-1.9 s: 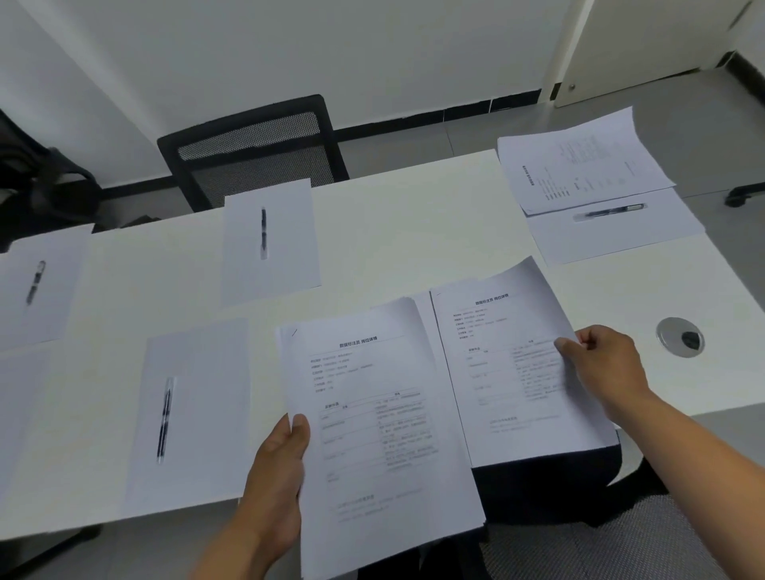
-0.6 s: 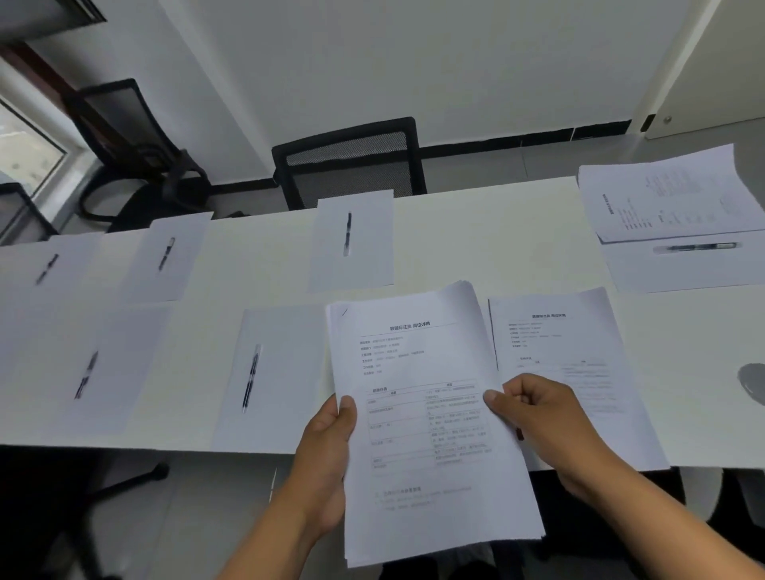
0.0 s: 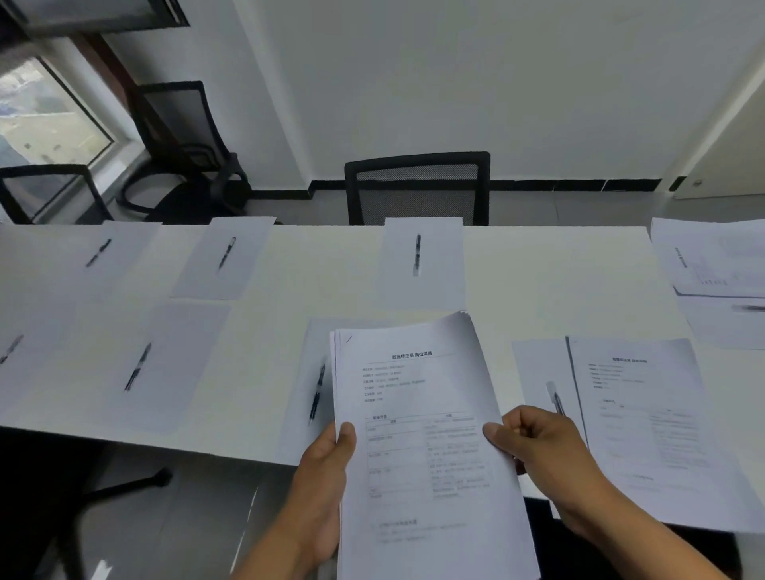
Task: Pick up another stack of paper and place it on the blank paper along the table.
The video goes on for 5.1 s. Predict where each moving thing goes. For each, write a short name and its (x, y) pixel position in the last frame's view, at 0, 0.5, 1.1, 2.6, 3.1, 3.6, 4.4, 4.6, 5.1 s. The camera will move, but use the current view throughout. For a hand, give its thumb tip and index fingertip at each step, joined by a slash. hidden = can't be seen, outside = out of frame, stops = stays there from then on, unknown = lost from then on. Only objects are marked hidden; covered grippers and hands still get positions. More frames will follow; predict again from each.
stack of printed documents: (424, 448) (271, 434) (282, 418) (260, 411) (266, 414) (269, 417) (210, 404) (170, 407) (48, 420)
stapled printed document: hidden hidden hidden (391, 420) (404, 409) (409, 407) (413, 398) stops
left hand: (350, 428)/(370, 418) (216, 401)/(242, 394) (231, 388)/(255, 385) (238, 381)/(256, 377) (221, 388)/(242, 383) (220, 390)/(241, 385) (148, 383)/(176, 376) (108, 386)/(136, 380) outside/(27, 388)
right hand: (485, 432)/(518, 453) (337, 426)/(347, 449) (335, 408)/(360, 432) (414, 398)/(416, 414) (425, 394)/(429, 414) (424, 388)/(430, 401) (268, 378)/(289, 393) (230, 379)/(244, 396) (105, 396)/(121, 415)

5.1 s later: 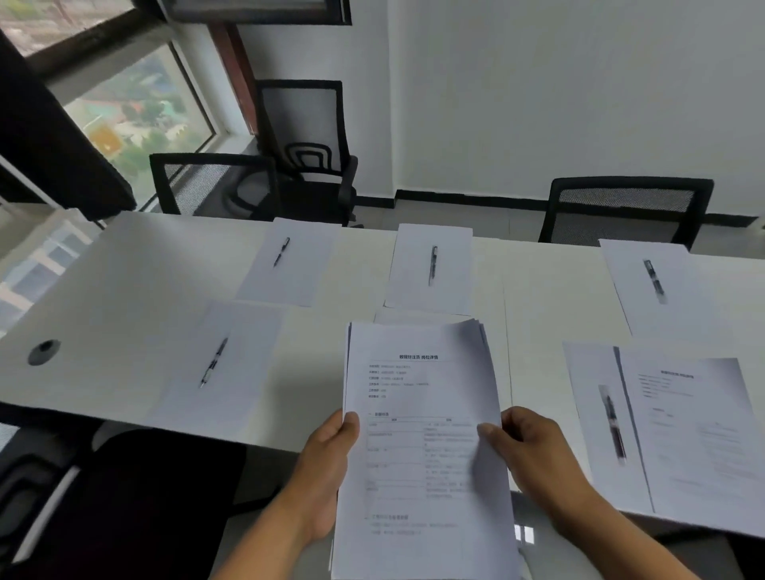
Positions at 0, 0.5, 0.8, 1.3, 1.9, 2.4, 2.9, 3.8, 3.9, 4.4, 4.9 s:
stack of printed documents: (424, 452) (395, 418) (401, 399) (403, 406) (343, 396) (359, 401) (363, 402) (368, 391) (369, 391) (379, 359) (346, 339)
stapled printed document: hidden hidden hidden (409, 423) (429, 410) (466, 401) (473, 404) (476, 403) (476, 403) (479, 392) (479, 392)
left hand: (355, 416)/(381, 411) (335, 388)/(357, 384) (347, 367)/(368, 367) (346, 378)/(364, 378) (332, 373)/(348, 373) (307, 379)/(322, 378) (313, 378)/(323, 379) (317, 376)/(328, 371) (318, 374)/(329, 370) (323, 337)/(338, 335) (287, 322)/(307, 320)
right hand: (486, 428)/(510, 452) (455, 402)/(480, 424) (456, 386)/(479, 407) (460, 394)/(483, 414) (479, 389)/(490, 406) (510, 384)/(513, 396) (517, 387)/(519, 398) (523, 388)/(523, 392) (527, 391)/(529, 399) (437, 333)/(442, 358) (395, 324)/(412, 341)

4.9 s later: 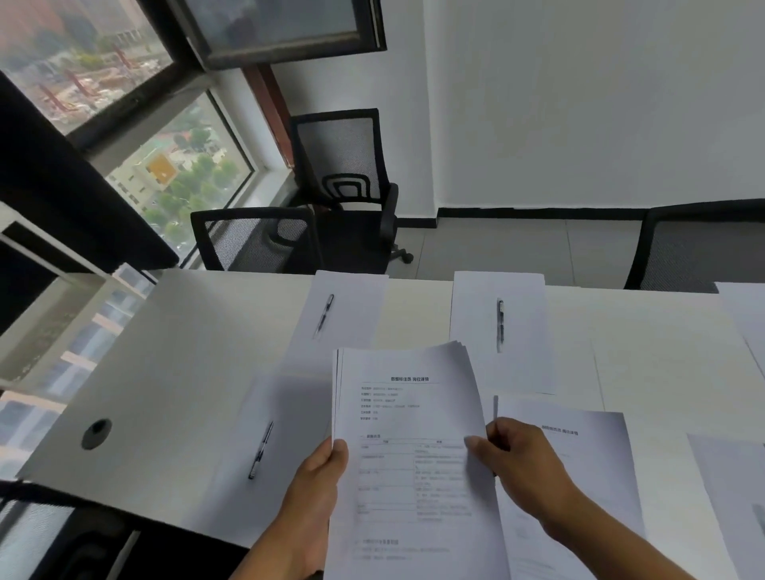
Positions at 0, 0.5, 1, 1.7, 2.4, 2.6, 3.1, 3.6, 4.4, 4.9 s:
stack of printed documents: (414, 464) (326, 457) (266, 463) (265, 484) (220, 454) (215, 456) (209, 465) (215, 466) (260, 464) (336, 464)
stapled printed document: hidden hidden hidden (282, 484) (342, 467) (331, 469) (326, 474) (332, 473) (322, 490) hidden
left hand: (341, 445)/(364, 437) (268, 434)/(289, 431) (219, 439)/(241, 437) (226, 455)/(246, 454) (181, 436)/(200, 430) (174, 439)/(193, 433) (181, 442)/(202, 439) (177, 438)/(202, 436) (226, 427)/(251, 430) (296, 404)/(318, 406)
right hand: (472, 439)/(496, 463) (380, 436)/(399, 460) (318, 445)/(328, 466) (334, 467)/(348, 489) (388, 456)/(387, 471) (378, 458)/(376, 474) (371, 459)/(369, 474) (371, 460)/(368, 476) (331, 423)/(333, 445) (372, 470)/(377, 454)

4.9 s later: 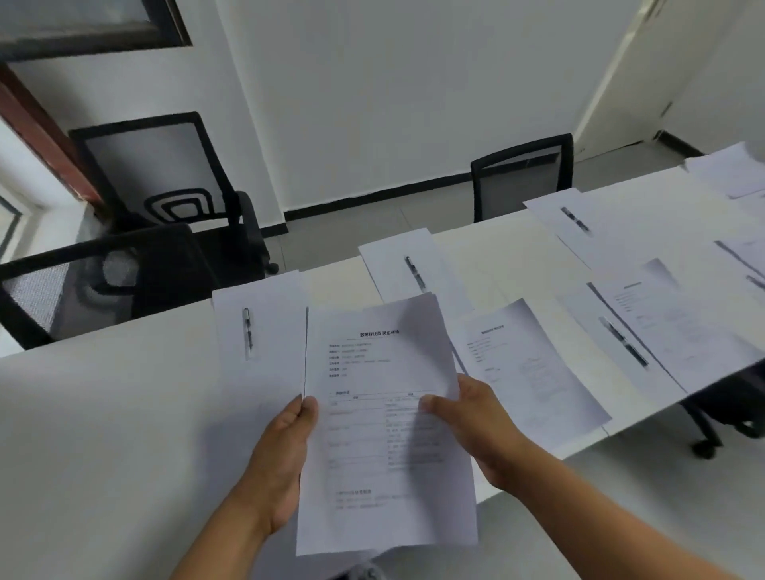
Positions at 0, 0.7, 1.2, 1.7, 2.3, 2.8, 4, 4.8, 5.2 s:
stack of printed documents: (385, 425) outside outside outside hidden hidden outside outside outside
left hand: (311, 400)/(331, 392) outside outside outside unknown
right hand: (425, 404)/(417, 393) outside unknown

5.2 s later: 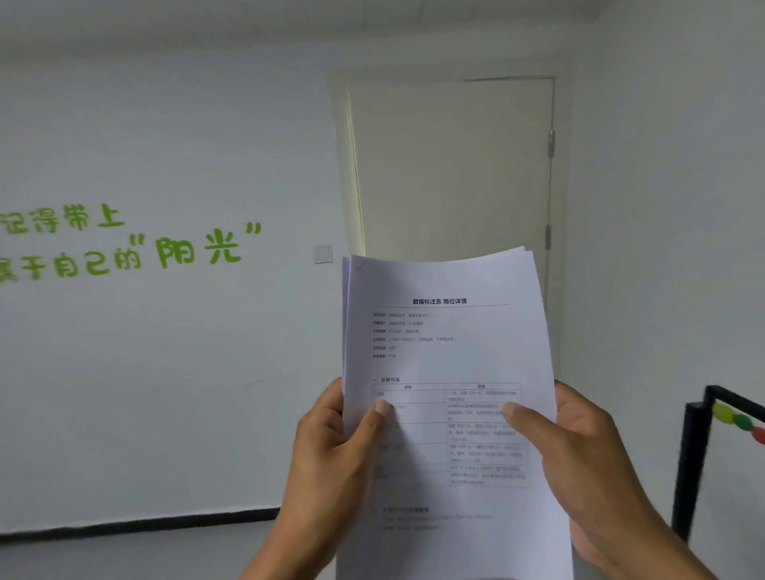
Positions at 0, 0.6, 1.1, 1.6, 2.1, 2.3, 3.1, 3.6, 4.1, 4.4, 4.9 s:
stack of printed documents: (448, 413) (291, 334) (209, 315) (124, 336) outside outside outside outside outside outside outside
left hand: (379, 403)/(388, 382) (254, 339)/(258, 328) (177, 321)/(181, 313) (93, 344)/(93, 334) outside outside outside outside outside outside outside
right hand: (512, 403)/(497, 388) (319, 324)/(311, 318) (232, 306)/(225, 303) (139, 327)/(131, 324) (5, 356)/outside outside outside outside outside outside outside

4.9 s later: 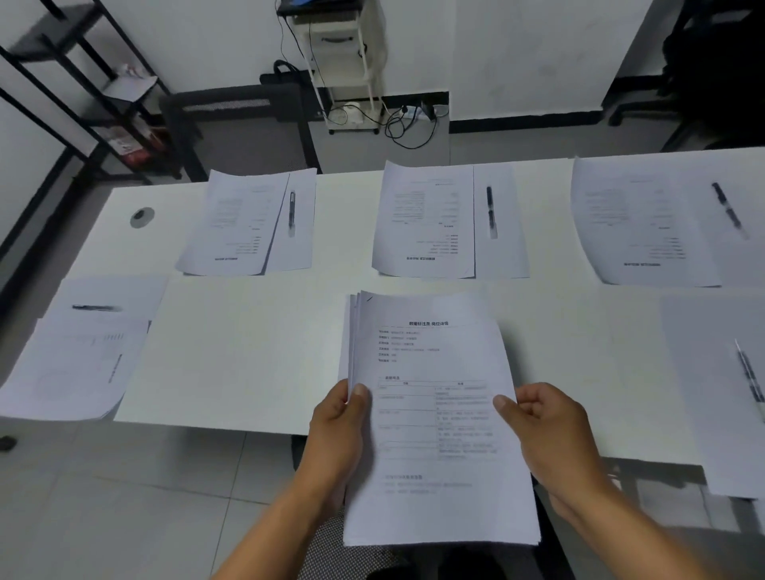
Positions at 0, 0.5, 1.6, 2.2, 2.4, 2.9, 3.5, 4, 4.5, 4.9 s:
stack of printed documents: (435, 415) (418, 426) (360, 427) (379, 425) (382, 424) (409, 417) (521, 463) outside outside outside
stapled printed document: (440, 415) (438, 422) (482, 381) (484, 377) (489, 378) (427, 349) stops
left hand: (362, 390)/(382, 399) (346, 403)/(364, 407) (295, 405)/(312, 408) (311, 403)/(328, 405) (314, 401)/(331, 401) (337, 377)/(356, 378) (443, 398)/(468, 411) (760, 510)/outside outside outside
right hand: (496, 398)/(503, 406) (496, 400)/(503, 429) (531, 370)/(530, 387) (523, 366)/(525, 384) (530, 369)/(528, 388) (485, 383)/(486, 408) (629, 467)/(646, 506) outside outside outside

